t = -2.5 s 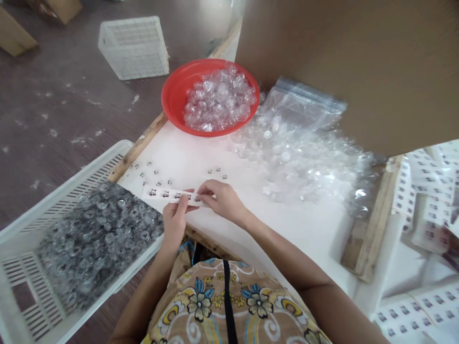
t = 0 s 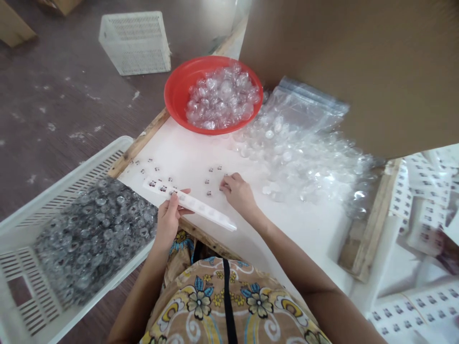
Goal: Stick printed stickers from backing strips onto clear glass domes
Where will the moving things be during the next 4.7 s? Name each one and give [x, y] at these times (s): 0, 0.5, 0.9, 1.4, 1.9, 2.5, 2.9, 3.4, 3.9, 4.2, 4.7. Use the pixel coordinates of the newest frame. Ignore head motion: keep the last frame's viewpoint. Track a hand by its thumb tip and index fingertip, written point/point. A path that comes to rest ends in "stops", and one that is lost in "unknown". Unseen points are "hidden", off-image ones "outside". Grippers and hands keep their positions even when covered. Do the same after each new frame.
white sticker backing strips: [189, 204] [183, 206] [174, 202] [207, 201] [204, 198] [211, 205] [212, 205] [199, 193] [214, 205] stops
left hand: [175, 195]/[187, 193] [166, 195]/[178, 197] [158, 193]/[170, 194] [197, 192]/[205, 202] [215, 202]/[210, 215] [210, 201]/[210, 198] [211, 201]/[212, 198] [220, 205]/[214, 215] [214, 200]/[214, 198] [214, 201]/[214, 199] [218, 202]/[217, 200]
right hand: [224, 187]/[220, 187] [203, 194]/[204, 170] [219, 174]/[212, 173] [206, 184]/[202, 181] [205, 196]/[202, 196] [235, 173]/[235, 174] [229, 174]/[225, 173] [197, 189]/[198, 189] [240, 180]/[241, 182] [243, 188]/[243, 190] [230, 183]/[224, 177]

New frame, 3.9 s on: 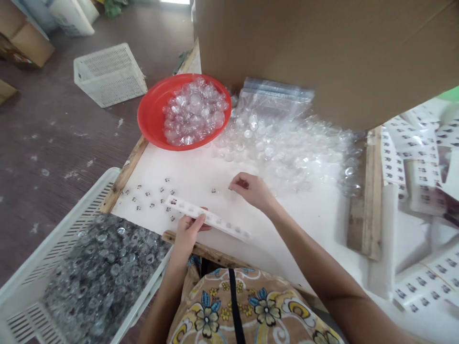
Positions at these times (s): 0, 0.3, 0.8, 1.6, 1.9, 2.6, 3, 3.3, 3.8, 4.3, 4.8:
white sticker backing strips: [208, 219] [210, 219] [210, 219] [216, 222] [214, 222] [213, 223] [194, 224] [161, 229] [159, 229] [206, 223] [202, 222]
left hand: [206, 214]/[208, 211] [207, 215]/[208, 212] [210, 216]/[211, 212] [215, 218]/[216, 215] [213, 219]/[213, 215] [211, 219]/[212, 215] [191, 222]/[194, 218] [156, 227]/[158, 222] [154, 228]/[155, 223] [199, 219]/[201, 216] [196, 218]/[198, 215]
right hand: [228, 187]/[230, 189] [235, 194]/[235, 196] [221, 192]/[214, 187] [221, 172]/[221, 174] [232, 170]/[232, 171] [233, 176]/[226, 170] [208, 212]/[203, 185] [192, 220]/[181, 196] [201, 190]/[196, 177] [230, 176]/[223, 171] [216, 186]/[212, 187]

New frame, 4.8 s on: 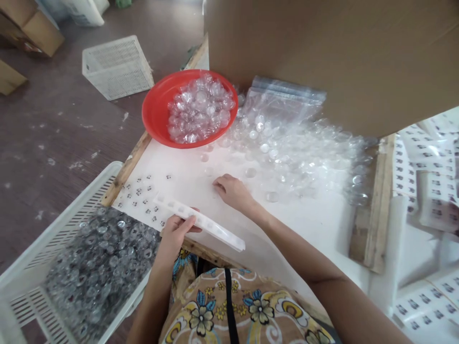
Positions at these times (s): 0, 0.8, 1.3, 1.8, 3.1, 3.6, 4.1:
right hand: [217, 187]/[213, 187] [216, 180]/[216, 176] [219, 171]/[217, 166] [214, 166]/[208, 160] [214, 174]/[211, 164] [225, 167]/[219, 163] [227, 166]/[225, 165]

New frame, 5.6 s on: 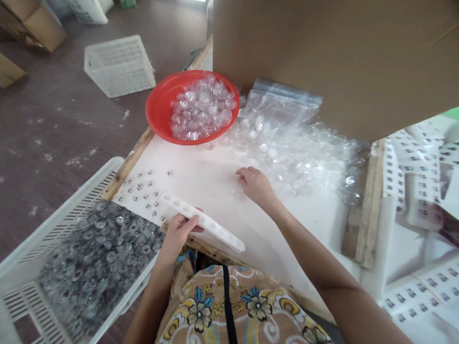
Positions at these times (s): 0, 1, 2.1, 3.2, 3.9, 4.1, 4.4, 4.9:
white sticker backing strips: [202, 220] [213, 217] [197, 248] [244, 222] [411, 251] [387, 250] stops
panda sticker strip: hidden hidden hidden [194, 205] [218, 197] [215, 197] [215, 198] [206, 198]
small panda sticker: hidden hidden hidden hidden [262, 226] [259, 226] [259, 227] [248, 221]
small panda sticker: hidden hidden hidden hidden [255, 220] [252, 220] [252, 220] [240, 216]
small panda sticker: hidden hidden hidden hidden [246, 214] [242, 215] [243, 215] [231, 210]
left hand: [200, 216]/[203, 213] [213, 213]/[215, 213] [205, 236]/[210, 228] [214, 208]/[214, 207] [224, 199]/[222, 195] [221, 199]/[219, 197] [221, 201]/[218, 196] [208, 199]/[206, 197]
right hand: [242, 179]/[236, 175] [215, 198]/[211, 195] [224, 204]/[221, 199] [231, 194]/[231, 199] [454, 247]/[445, 250] [404, 235]/[401, 239] [396, 233]/[406, 234] [278, 224]/[271, 225]

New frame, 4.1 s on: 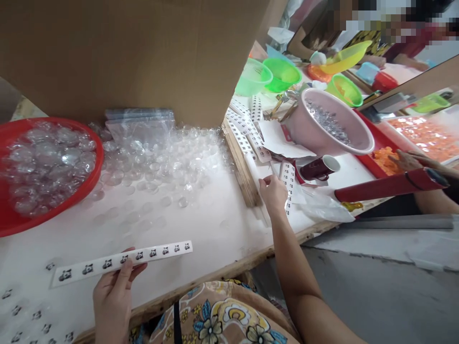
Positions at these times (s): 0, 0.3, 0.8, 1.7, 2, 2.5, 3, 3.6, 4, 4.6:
panda sticker strip: [123, 261] [123, 262] [110, 273] [74, 305] [62, 324] outside outside outside outside outside
small panda sticker: [187, 247] [187, 247] [173, 252] [145, 261] [143, 262] [105, 267] [107, 259] hidden hidden [108, 262]
small panda sticker: [176, 248] [176, 249] [163, 255] [136, 268] [133, 270] [93, 285] [66, 315] [91, 298] [93, 292] [102, 227]
small panda sticker: [165, 251] [165, 252] [146, 260] [107, 285] [102, 290] [52, 319] outside [43, 339] [46, 331] [44, 334]
left hand: [130, 259]/[130, 254] [130, 260]/[129, 255] [111, 274]/[112, 269] [68, 309]/[74, 302] [64, 323]/[67, 312] outside outside outside outside outside
right hand: [262, 180]/[263, 182] [259, 181]/[262, 179] [202, 229]/[199, 234] [150, 252]/[141, 254] [142, 260]/[140, 261] [111, 260]/[112, 264] [111, 256]/[110, 257] [92, 279]/[87, 282] [83, 294]/[89, 296] [102, 226]/[101, 227]

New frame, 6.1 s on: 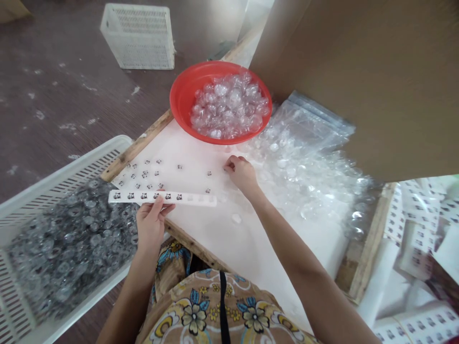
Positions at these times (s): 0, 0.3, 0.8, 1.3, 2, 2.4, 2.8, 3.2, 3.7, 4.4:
panda sticker strip: [163, 198] [166, 199] [170, 197] [168, 200] [177, 198] [172, 202] [175, 202] [184, 204] [189, 206] [192, 208]
left hand: [163, 197]/[162, 195] [167, 199]/[167, 198] [174, 197]/[174, 195] [168, 199]/[168, 197] [183, 200]/[184, 196] [173, 202]/[174, 200] [175, 203]/[175, 199] [188, 205]/[189, 203] [176, 201]/[185, 202] [181, 201]/[191, 203]
right hand: [228, 167]/[226, 167] [226, 169]/[220, 164] [206, 189]/[204, 192] [228, 185]/[227, 185] [191, 199]/[189, 203] [227, 191]/[229, 194] [225, 192]/[221, 189] [195, 197]/[191, 195] [229, 185]/[228, 188] [240, 183]/[236, 178]

